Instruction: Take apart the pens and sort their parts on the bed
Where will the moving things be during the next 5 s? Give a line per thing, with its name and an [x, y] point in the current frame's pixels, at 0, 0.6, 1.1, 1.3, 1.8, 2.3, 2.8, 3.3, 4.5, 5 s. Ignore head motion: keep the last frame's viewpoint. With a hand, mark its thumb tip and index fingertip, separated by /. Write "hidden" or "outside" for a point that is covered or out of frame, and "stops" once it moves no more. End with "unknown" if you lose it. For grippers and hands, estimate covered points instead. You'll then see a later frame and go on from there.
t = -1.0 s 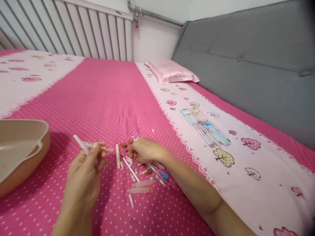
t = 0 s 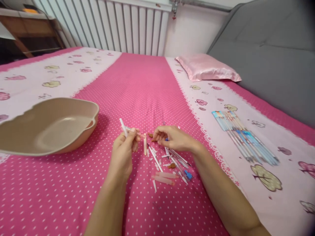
white pen lower barrel: [124, 128] [124, 129] [123, 130] [125, 131] [135, 132] [148, 135] [152, 137] [150, 139] [155, 143] [154, 143]
pink patterned pen upper barrel: [132, 131] [133, 132] [133, 131] [135, 133] [141, 135] [160, 118] [158, 117] [156, 120] [155, 120] [153, 119]
left hand: [138, 129]/[140, 132] [138, 130]/[141, 133] [137, 129]/[140, 131] [139, 130]/[143, 132] [147, 133]/[148, 146] [148, 137]/[156, 145] [153, 141]/[158, 149] [150, 148]/[159, 146] [162, 149]/[164, 152] [161, 148]/[166, 149]
right hand: [161, 142]/[154, 140] [157, 134]/[158, 126] [151, 138]/[154, 129] [151, 139]/[153, 130] [149, 140]/[149, 138] [159, 123]/[157, 121] [155, 126]/[154, 124] [152, 131]/[151, 128] [150, 134]/[157, 129] [154, 132]/[146, 124]

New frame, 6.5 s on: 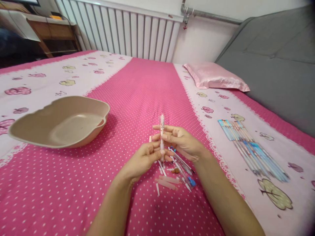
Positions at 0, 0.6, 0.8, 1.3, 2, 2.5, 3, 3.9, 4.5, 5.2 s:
white pen lower barrel: [162, 146] [162, 145] [161, 144] [162, 145] [161, 142] [162, 143] [162, 144] [148, 136] [148, 131] [242, 157]
pink patterned pen upper barrel: [162, 123] [164, 122] [163, 121] [163, 123] [166, 121] [166, 120] [163, 121] [136, 119] [130, 115] [236, 141]
left hand: [171, 151]/[175, 152] [170, 150]/[172, 148] [169, 150]/[173, 147] [173, 152]/[173, 151] [171, 147]/[168, 145] [165, 146]/[170, 148] [169, 150]/[166, 151] [150, 133]/[152, 132] [150, 131]/[151, 128] [139, 137]/[136, 132]
right hand: [162, 137]/[155, 127] [164, 132]/[156, 124] [163, 136]/[157, 126] [160, 139]/[160, 129] [161, 135]/[162, 127] [163, 135]/[160, 126] [163, 138]/[162, 129] [159, 133]/[159, 131] [154, 140]/[153, 139] [256, 170]/[251, 166]

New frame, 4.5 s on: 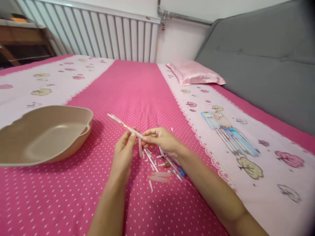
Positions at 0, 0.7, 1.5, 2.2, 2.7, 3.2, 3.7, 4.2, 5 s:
white pen lower barrel: [136, 133] [224, 144] stops
pink patterned pen upper barrel: [117, 119] [218, 130] stops
small white pen plunger: [172, 130] [172, 130] [172, 130] [172, 130] [172, 130] [172, 130] [172, 130] [172, 130] [164, 126]
left hand: [136, 132]/[138, 129] [127, 140]/[124, 136] outside/[109, 219] outside unknown
right hand: [141, 140]/[140, 140] [235, 153]/[231, 150] [247, 181]/[256, 173] outside outside outside outside [230, 180]/[229, 162] [164, 127]/[162, 123]

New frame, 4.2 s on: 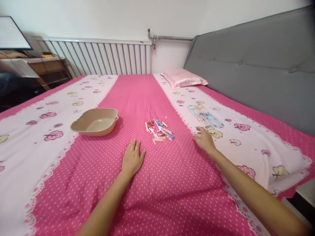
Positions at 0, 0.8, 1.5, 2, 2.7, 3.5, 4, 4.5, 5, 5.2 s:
brown pen topper: [149, 124] [149, 124] [149, 124] [149, 124] [149, 124] [149, 125] [147, 127] [145, 133] [144, 139] [143, 142]
small white pen plunger: [166, 117] [161, 116] [157, 119] [155, 122] hidden hidden hidden hidden hidden [144, 134]
right hand: [195, 134]/[195, 127] [160, 116]/[159, 115] [150, 126]/[154, 126] [153, 125]/[154, 125] [153, 127]/[154, 127] [152, 127]/[148, 127] [145, 129]/[145, 128] [151, 129]/[147, 129] [151, 126]/[149, 127] [143, 132]/[143, 131]

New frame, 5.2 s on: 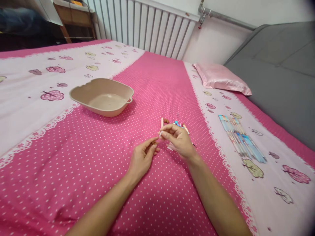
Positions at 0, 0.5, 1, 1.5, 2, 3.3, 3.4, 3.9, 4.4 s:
small white pen plunger: [160, 134] [155, 141] [155, 142] [157, 142] hidden hidden hidden hidden hidden
left hand: [157, 145]/[158, 137] [157, 146]/[159, 140] [157, 147]/[158, 143] stops
right hand: [162, 133]/[161, 131] [157, 141]/[154, 140] [157, 143]/[154, 141] [156, 145]/[155, 142] [180, 129]/[178, 126] [167, 132]/[164, 132] [161, 138]/[159, 138] [158, 142]/[156, 141] [158, 142]/[156, 143]

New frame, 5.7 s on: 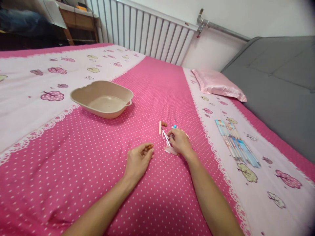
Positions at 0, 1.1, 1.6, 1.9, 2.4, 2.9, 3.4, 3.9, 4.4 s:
right hand: [172, 137]/[167, 137] [167, 138]/[165, 137] [178, 129]/[179, 128] [179, 127]/[179, 128] [163, 139]/[160, 131] [163, 138]/[163, 138] [176, 127]/[176, 132] [166, 143]/[164, 139] [167, 144]/[167, 142]

